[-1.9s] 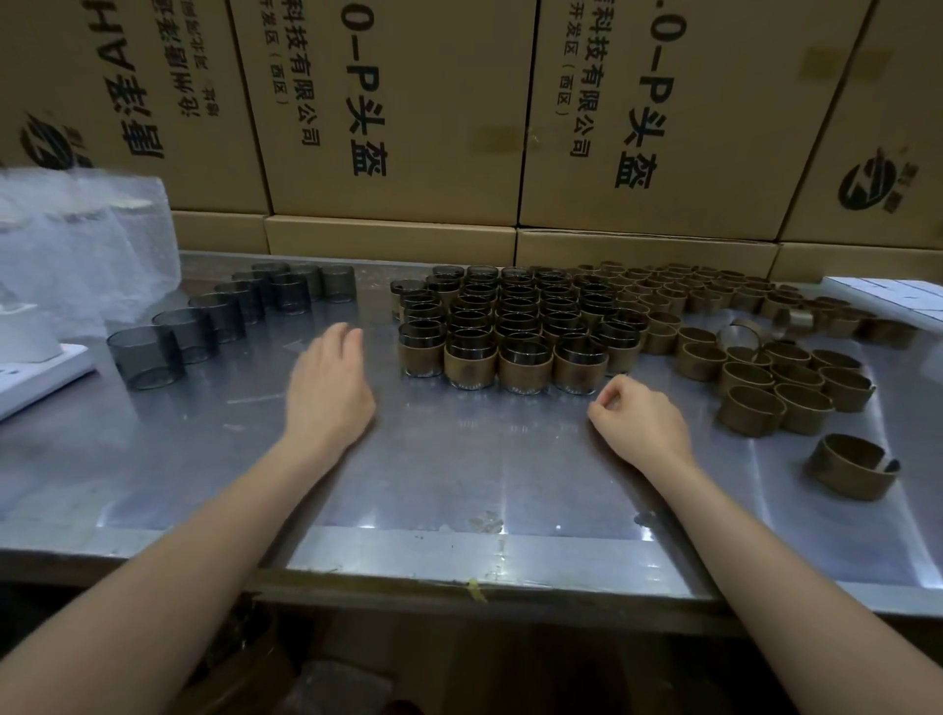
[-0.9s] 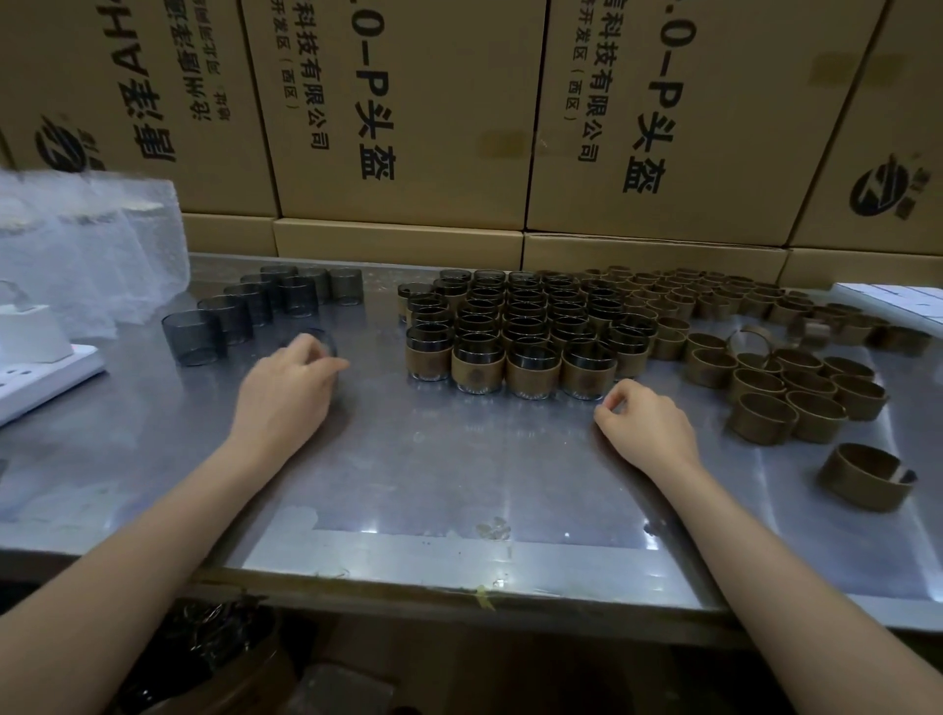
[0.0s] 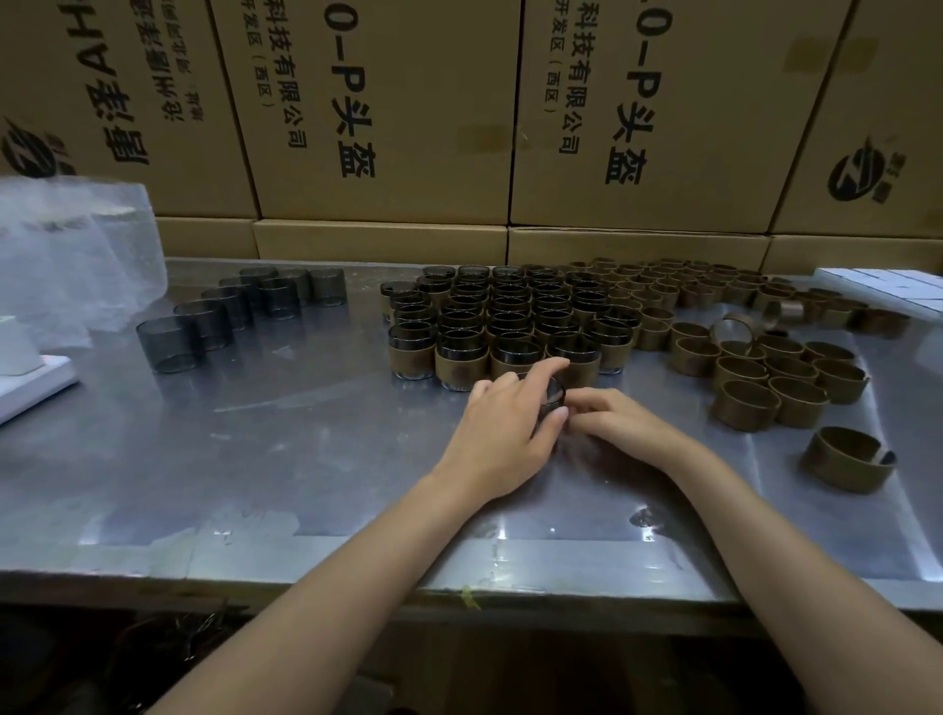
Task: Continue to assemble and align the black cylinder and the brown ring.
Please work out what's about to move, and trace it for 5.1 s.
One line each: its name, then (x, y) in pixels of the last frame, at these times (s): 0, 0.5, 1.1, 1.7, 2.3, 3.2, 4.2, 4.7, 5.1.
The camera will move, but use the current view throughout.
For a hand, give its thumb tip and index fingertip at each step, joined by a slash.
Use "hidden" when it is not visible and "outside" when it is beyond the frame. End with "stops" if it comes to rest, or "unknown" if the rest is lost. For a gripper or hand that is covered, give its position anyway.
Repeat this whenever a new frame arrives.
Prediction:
brown split ring: (746, 404) (746, 404) (746, 404) (626, 393) (623, 353) (563, 378) stops
left hand: (566, 404)/(570, 352) (529, 366)/(551, 347) (492, 388)/(521, 381) (488, 389)/(520, 392) (508, 377)/(528, 370) (540, 366)/(559, 354) (546, 377)/(544, 365) (545, 372)/(563, 390) (537, 368)/(546, 373)
right hand: (555, 425)/(547, 429) (546, 404)/(560, 371) (563, 360)/(567, 357) (596, 404)/(613, 365) (637, 324)/(626, 313) (578, 348)/(538, 352) (571, 358)/(544, 347) (537, 412)/(536, 360) (560, 403)/(546, 359)

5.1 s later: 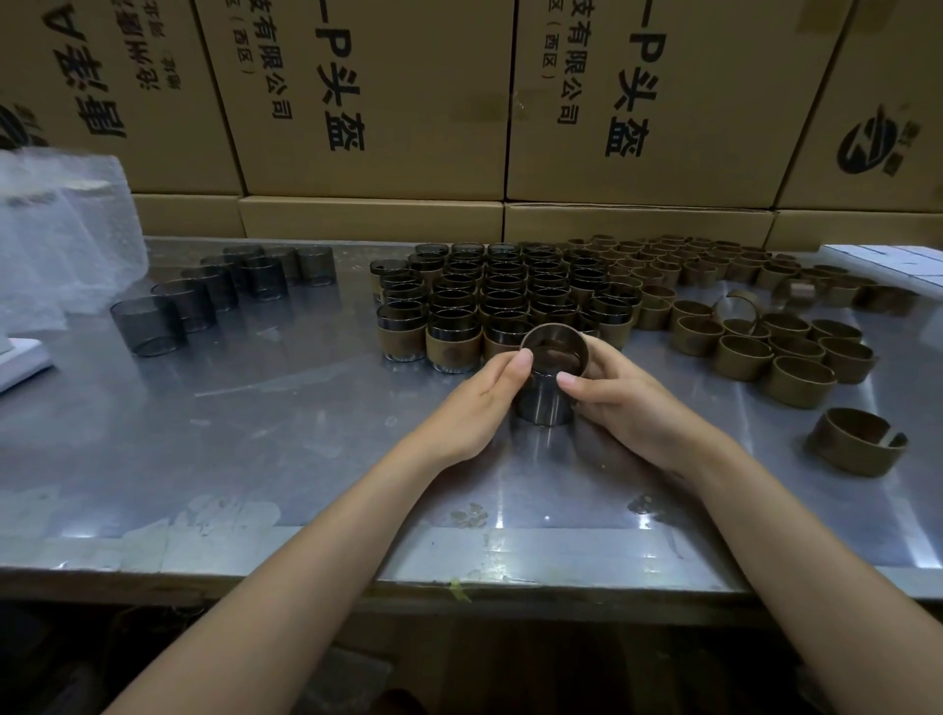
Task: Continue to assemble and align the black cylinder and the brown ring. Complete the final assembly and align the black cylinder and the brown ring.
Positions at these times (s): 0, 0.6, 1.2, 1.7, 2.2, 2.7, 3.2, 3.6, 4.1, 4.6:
smoky black glass cylinder: (545, 395) (545, 391) (549, 382) (550, 373) (553, 388) (544, 399) (539, 396) (627, 369) (634, 358) (621, 345)
brown split ring: (554, 354) (551, 355) (556, 361) (555, 364) (551, 392) (544, 387) (539, 380) (625, 372) (632, 363) (617, 350)
left hand: (530, 348)/(541, 354) (517, 350)/(538, 357) (526, 356)/(537, 349) (532, 354)/(543, 366) (528, 376)/(563, 385) (512, 323)/(555, 354) (504, 323)/(542, 358) (477, 331)/(501, 348) (463, 354)/(443, 300) (474, 355)/(467, 313)
right hand: (555, 385)/(541, 339) (564, 385)/(545, 338) (569, 392)/(542, 353) (567, 397)/(534, 349) (578, 415)/(522, 375) (579, 365)/(528, 347) (553, 386)/(536, 351) (617, 327)/(620, 342) (608, 361)/(620, 346) (567, 356)/(615, 322)

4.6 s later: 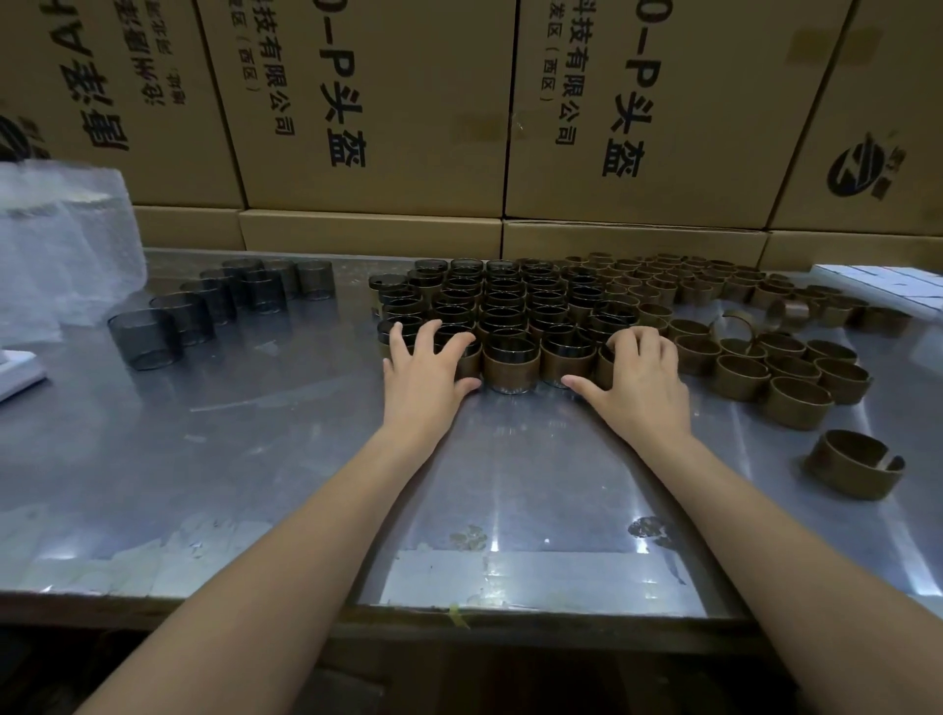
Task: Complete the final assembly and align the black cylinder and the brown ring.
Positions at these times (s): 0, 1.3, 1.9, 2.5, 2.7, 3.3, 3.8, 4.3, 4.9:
smoky black glass cylinder: (144, 338) (134, 333) (281, 350) (529, 396) (547, 399) (534, 419) stops
brown split ring: (740, 377) (740, 377) (740, 377) (740, 377) (740, 377) (736, 379) (718, 368) (567, 354) (548, 390)
left hand: (473, 373)/(467, 330) (229, 359)/(186, 354) (302, 380)/(305, 381) (517, 392)/(534, 356) (508, 381)/(527, 367) (472, 395)/(490, 401) (469, 389)/(489, 396) (474, 383)/(491, 388) (505, 363)/(523, 357)
right hand: (567, 375)/(614, 341) (560, 395)/(564, 396) (560, 395)/(568, 395) (516, 422)/(540, 378) (530, 395)/(558, 366) (692, 366)/(709, 350) (704, 369)/(717, 360) (549, 361)/(575, 361) (560, 351)/(554, 396)

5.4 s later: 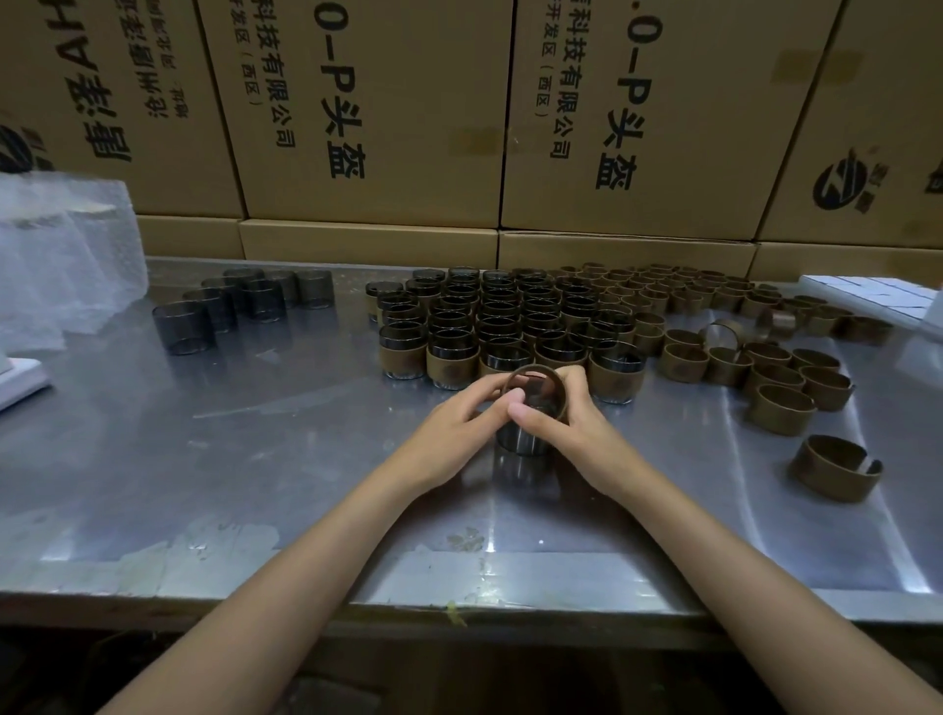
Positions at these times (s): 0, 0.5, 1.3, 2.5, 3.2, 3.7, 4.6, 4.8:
smoky black glass cylinder: (525, 423) (525, 423) (517, 422) (521, 402) (542, 463) (510, 405) (446, 385) (446, 376)
brown split ring: (533, 394) (530, 388) (520, 375) (522, 399) (543, 450) (518, 391) (450, 391) (450, 383)
left hand: (519, 388)/(538, 373) (523, 395)/(523, 375) (502, 374)/(515, 386) (508, 386)/(514, 384) (525, 481)/(543, 440) (534, 417)/(520, 353) (477, 396)/(464, 331) (475, 384)/(456, 332)
right hand: (506, 407)/(527, 385) (525, 410)/(531, 372) (528, 390)/(516, 360) (537, 407)/(506, 387) (576, 483)/(492, 437) (522, 432)/(514, 374) (497, 411)/(502, 349) (508, 386)/(517, 348)

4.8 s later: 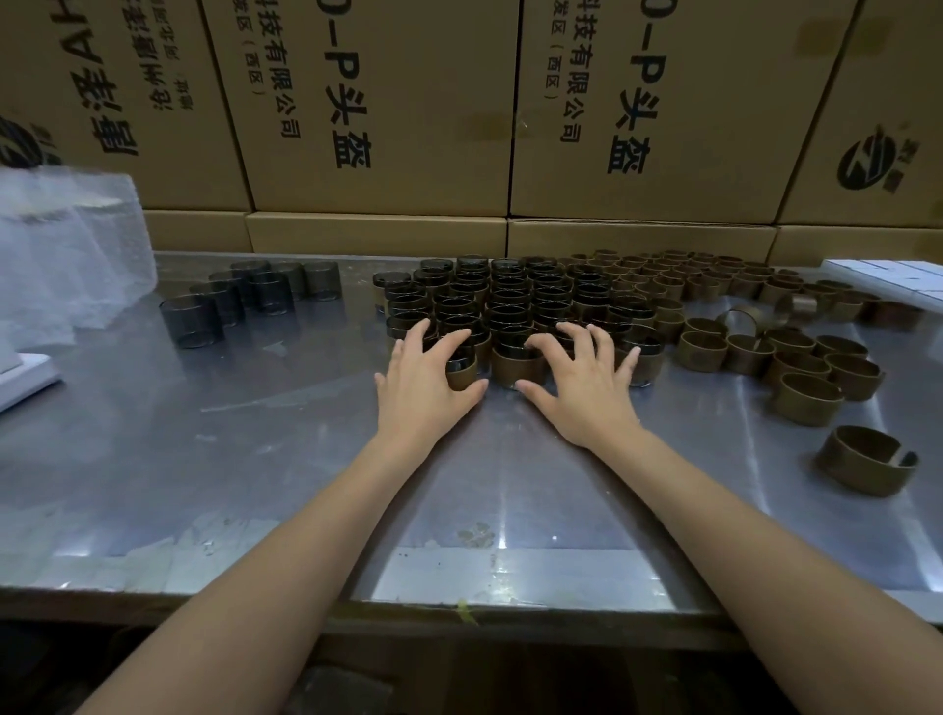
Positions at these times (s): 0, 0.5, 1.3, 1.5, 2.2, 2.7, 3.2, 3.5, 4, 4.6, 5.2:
smoky black glass cylinder: (192, 320) (192, 320) (192, 320) (183, 315) (261, 319) (504, 309) (529, 339) (525, 390) (531, 399) stops
brown split ring: (458, 374) (456, 368) (441, 365) stops
brown split ring: (806, 398) (806, 398) (806, 398) (806, 398) (806, 398) (806, 398) (806, 398) (806, 398) (812, 400) (706, 382) (567, 359)
left hand: (484, 375)/(464, 322) (487, 371)/(458, 312) (272, 348)/(250, 338) (252, 341)/(232, 324) (303, 343)/(295, 331) (494, 335)/(500, 280) (536, 377)/(517, 314) (531, 407)/(516, 370) (546, 412)/(503, 360) (546, 417)/(507, 364) (516, 349)/(527, 333)
right hand: (519, 377)/(528, 338) (518, 370)/(529, 331) (521, 385)/(529, 387) (522, 386)/(529, 387) (523, 383)/(531, 385) (537, 340)/(527, 349) (527, 339)/(545, 313) (500, 398)/(524, 348) (683, 372)/(727, 363) (674, 371)/(692, 366) (565, 300)/(577, 360)

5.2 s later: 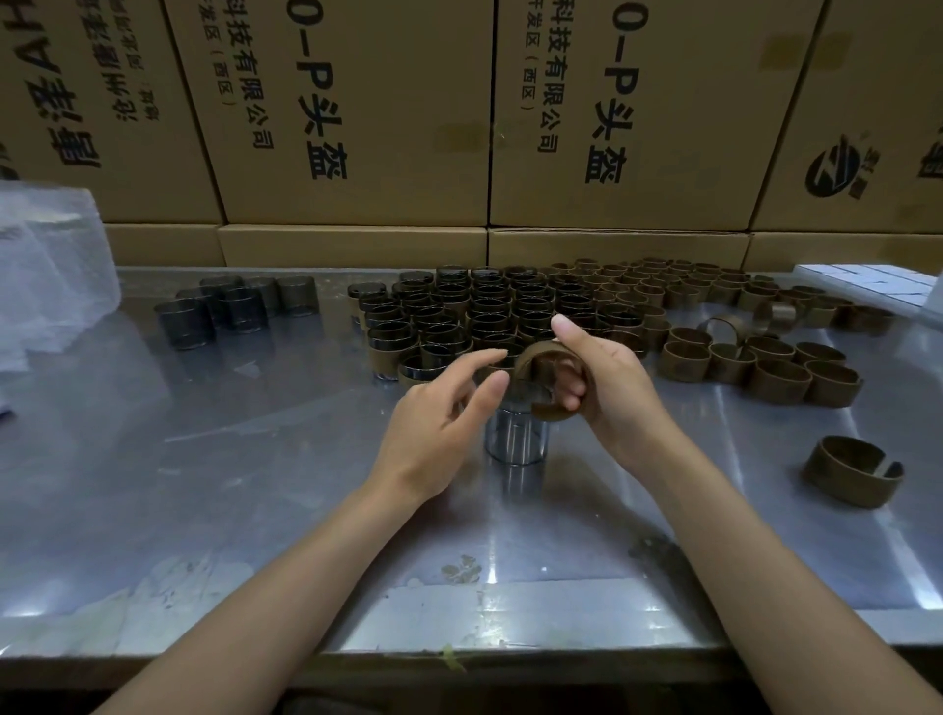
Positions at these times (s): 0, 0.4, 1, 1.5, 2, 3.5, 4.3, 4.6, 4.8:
smoky black glass cylinder: (516, 427) (516, 427) (516, 427) (516, 427) (507, 422) (528, 440) (496, 397) (490, 391) (489, 386)
brown split ring: (414, 383) (414, 383) (414, 383) (414, 383) (414, 383) (414, 383) (433, 391) stops
brown split ring: (551, 379) (521, 375) (521, 383) (508, 385) (511, 381) (526, 434) (493, 405) (490, 399) (488, 394)
left hand: (498, 370)/(510, 351) (496, 368)/(497, 394) (500, 383)/(517, 361) (478, 375)/(502, 400) (484, 369)/(511, 370) (489, 441)/(521, 414) (470, 418)/(435, 343) (469, 418)/(443, 349) (473, 411)/(438, 342)
right hand: (548, 317)/(562, 380) (511, 355)/(501, 350) (512, 360)/(493, 357) (485, 414)/(503, 371) (517, 392)/(487, 380) (574, 446)/(478, 406) (496, 416)/(492, 379) (487, 408)/(493, 359) (483, 405)/(499, 341)

